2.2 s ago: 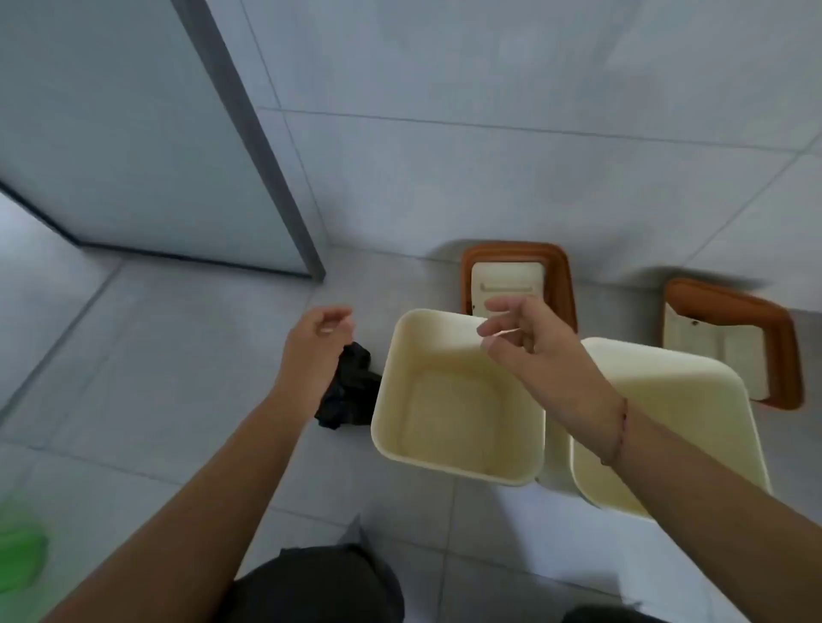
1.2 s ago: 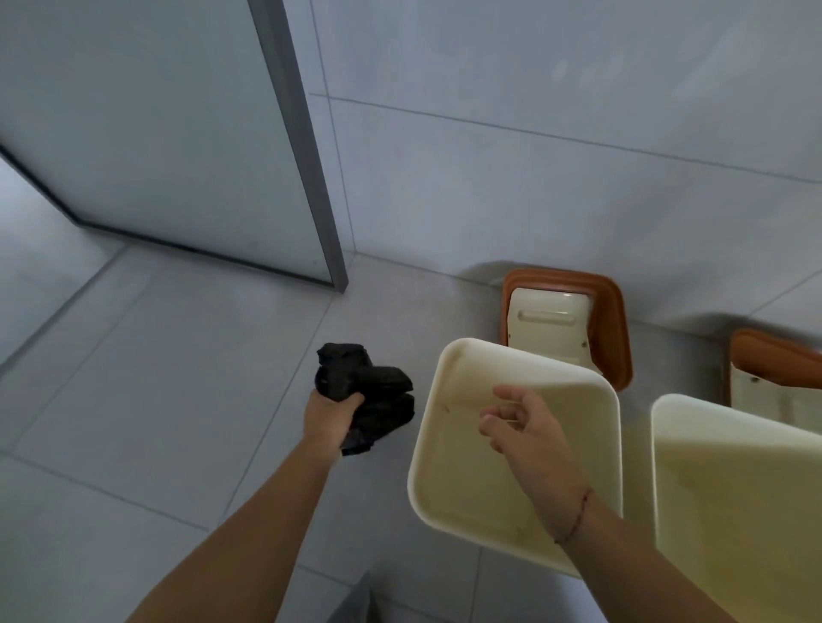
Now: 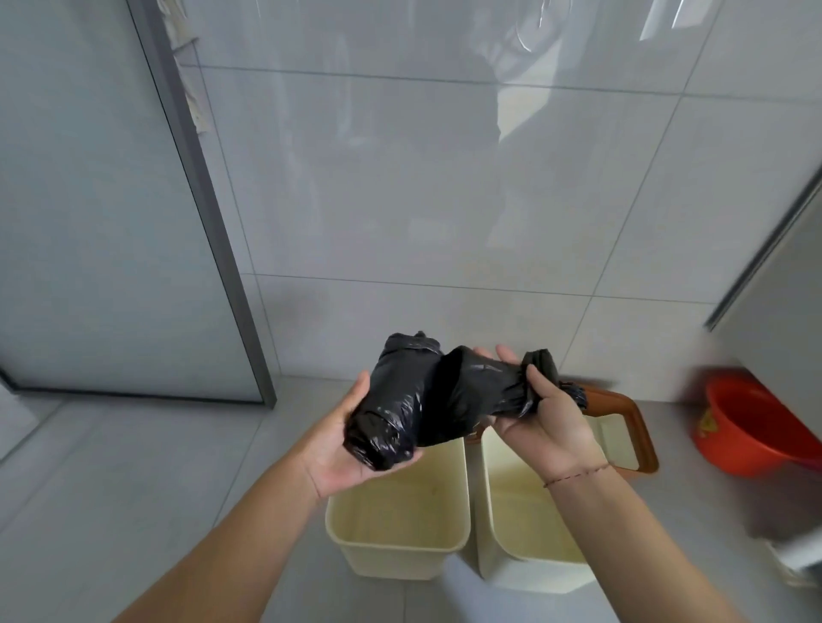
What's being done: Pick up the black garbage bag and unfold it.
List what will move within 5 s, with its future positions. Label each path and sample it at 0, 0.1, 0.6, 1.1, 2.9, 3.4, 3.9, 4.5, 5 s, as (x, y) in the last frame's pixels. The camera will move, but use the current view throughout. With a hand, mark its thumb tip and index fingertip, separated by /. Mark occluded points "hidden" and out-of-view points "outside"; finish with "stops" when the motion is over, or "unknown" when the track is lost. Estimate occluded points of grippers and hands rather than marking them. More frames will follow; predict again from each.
roll of black garbage bags: (393, 401) (401, 408) (435, 420) (410, 421) (287, 451) (301, 487) (314, 523) stops
black garbage bag: (501, 385) (501, 381) (522, 390) (565, 374) (531, 374) hidden hidden (439, 413) (443, 367)
left hand: (385, 380)/(420, 405) (399, 394)/(427, 414) (449, 419)/(456, 425) (422, 404)/(436, 410) (300, 439)/(291, 431) unknown
right hand: (524, 366)/(495, 352) (534, 355)/(504, 343) (473, 392)/(463, 379) (557, 346)/(502, 357) (539, 359)/(515, 344) unknown

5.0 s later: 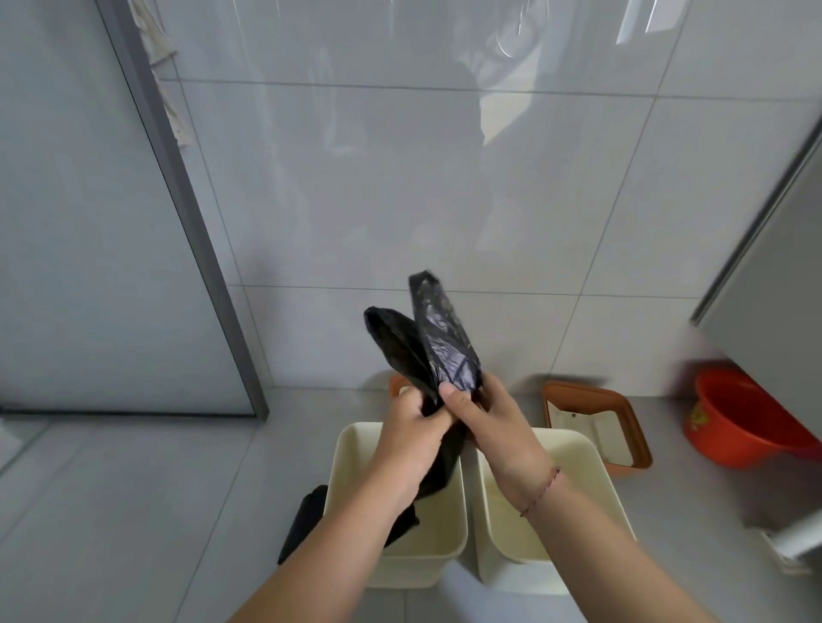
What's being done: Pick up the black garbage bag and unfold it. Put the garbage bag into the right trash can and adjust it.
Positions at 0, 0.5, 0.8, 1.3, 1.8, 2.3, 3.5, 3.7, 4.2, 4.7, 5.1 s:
black garbage bag: (432, 372) (431, 424) (437, 458) (463, 457) (471, 460) (462, 439) (448, 426) (472, 422) (494, 504) (567, 474) (565, 510)
left hand: (468, 390)/(469, 379) (365, 371)/(382, 358) (374, 348)/(394, 339) (434, 369)/(426, 388) (440, 377)/(441, 390) (442, 383)/(450, 383) (341, 393)/(350, 391) (395, 437)/(379, 414) (414, 407)/(431, 402) (492, 401)/(505, 432) (506, 441)/(464, 427)
right hand: (440, 384)/(441, 378) (495, 370)/(500, 375) (496, 356)/(460, 386) (442, 402)/(462, 412) (446, 403)/(485, 406) (467, 395)/(476, 404) (575, 403)/(561, 401) (578, 394)/(563, 385) (549, 449)/(538, 414) (635, 405)/(630, 405) (596, 447)/(616, 460)

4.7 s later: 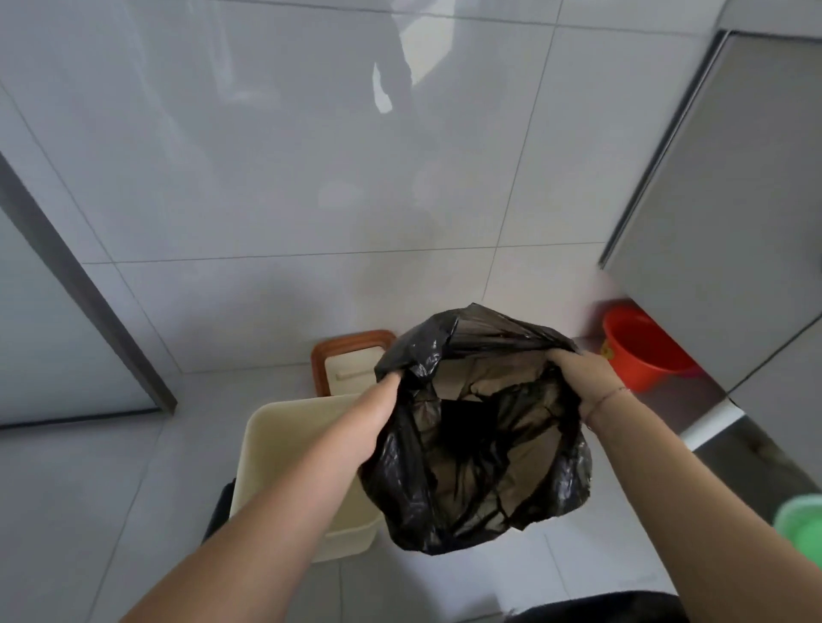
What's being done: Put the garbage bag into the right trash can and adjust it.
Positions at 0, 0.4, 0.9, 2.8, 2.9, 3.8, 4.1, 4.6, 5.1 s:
black garbage bag: (478, 430) (483, 464) (475, 437) hidden (478, 459) (481, 460) (480, 466) (473, 428) (479, 428)
cream plastic trash can: (404, 508) (404, 508) (404, 508) (404, 508) (404, 508) (404, 508) (515, 491) (473, 492) (473, 492)
left hand: (401, 367)/(417, 397) (426, 403)/(384, 394) (452, 454)/(446, 425) unknown
right hand: (540, 354)/(536, 355) (511, 397)/(531, 406) (475, 477)/(469, 467) unknown

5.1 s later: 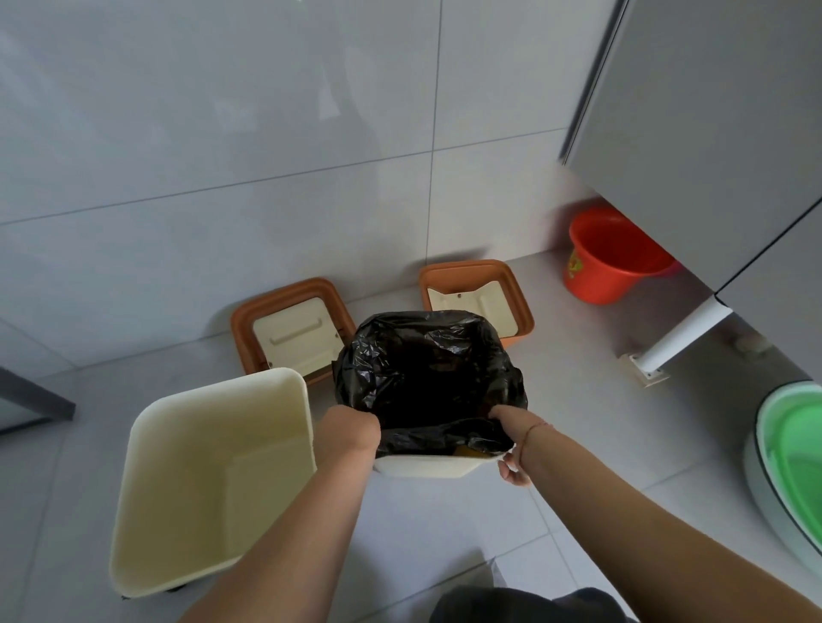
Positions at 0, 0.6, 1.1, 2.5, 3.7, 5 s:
black garbage bag: (429, 383) (429, 393) (423, 393) (433, 417) (428, 400) (430, 447)
left hand: (357, 425)/(362, 431) (376, 470)/(384, 462) (377, 474)/(379, 464) (362, 353)/(356, 339) (391, 336)/(381, 288) (407, 342)/(397, 352)
right hand: (485, 422)/(491, 431) (525, 426)/(514, 423) (512, 429)/(507, 431) (461, 344)/(470, 332) (420, 416)/(410, 377) (473, 346)/(469, 347)

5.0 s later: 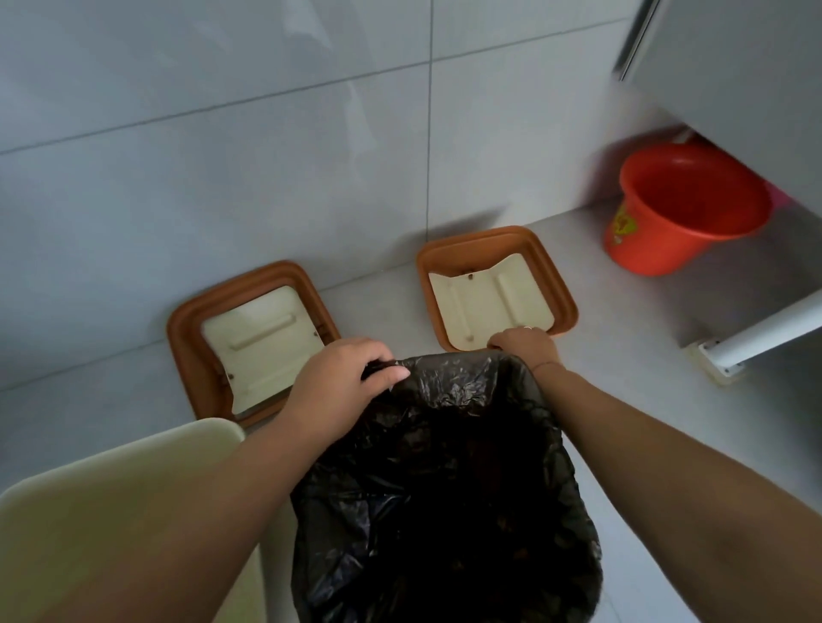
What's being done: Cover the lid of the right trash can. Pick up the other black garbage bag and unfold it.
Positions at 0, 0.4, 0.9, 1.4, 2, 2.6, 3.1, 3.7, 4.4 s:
black garbage bag: (444, 495) (446, 534) (446, 534) (446, 534) (446, 534) (446, 534) (457, 515) (382, 474) (382, 474)
cream plastic trash can: hidden hidden hidden outside hidden hidden (486, 541) (454, 543) (454, 543)
brown and cream swing lid: (496, 290) (496, 222) (468, 361) (450, 462) (457, 490) (455, 495) (484, 404) (491, 384) (491, 384)
left hand: (406, 364)/(391, 380) (395, 339)/(387, 324) (254, 307)/(340, 331) (291, 473)/(336, 473) (306, 520)/(331, 476) (309, 528)/(328, 486) (364, 437)/(376, 407) (223, 448)/(254, 433) outside
right hand: (496, 345)/(490, 344) (518, 275)/(517, 282) (666, 289)/(616, 261) (557, 419)/(535, 399) (555, 439)/(536, 421) (558, 450)/(536, 431) (594, 386)/(567, 356) (728, 397)/(718, 369) outside

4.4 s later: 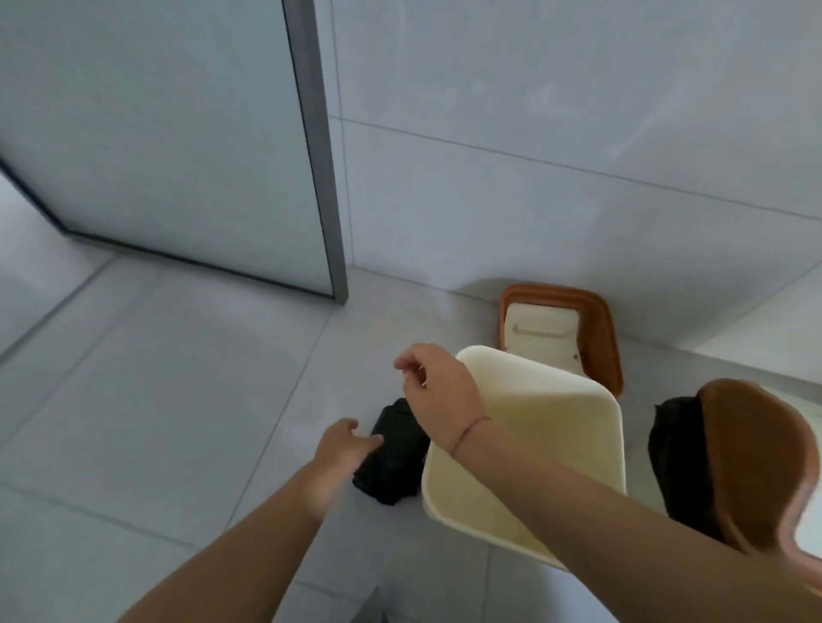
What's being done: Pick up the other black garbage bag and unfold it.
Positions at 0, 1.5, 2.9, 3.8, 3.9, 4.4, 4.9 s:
roll of black garbage bags: (393, 452) outside outside (698, 393) (674, 387) (775, 410) (805, 408)
left hand: (381, 437)/(352, 422) outside outside (683, 262)/(725, 290) (662, 267)/(703, 315) (775, 271)/(813, 323) outside/(816, 365)
right hand: (413, 367)/(395, 362) outside outside/(802, 361) outside outside outside outside/(692, 455)

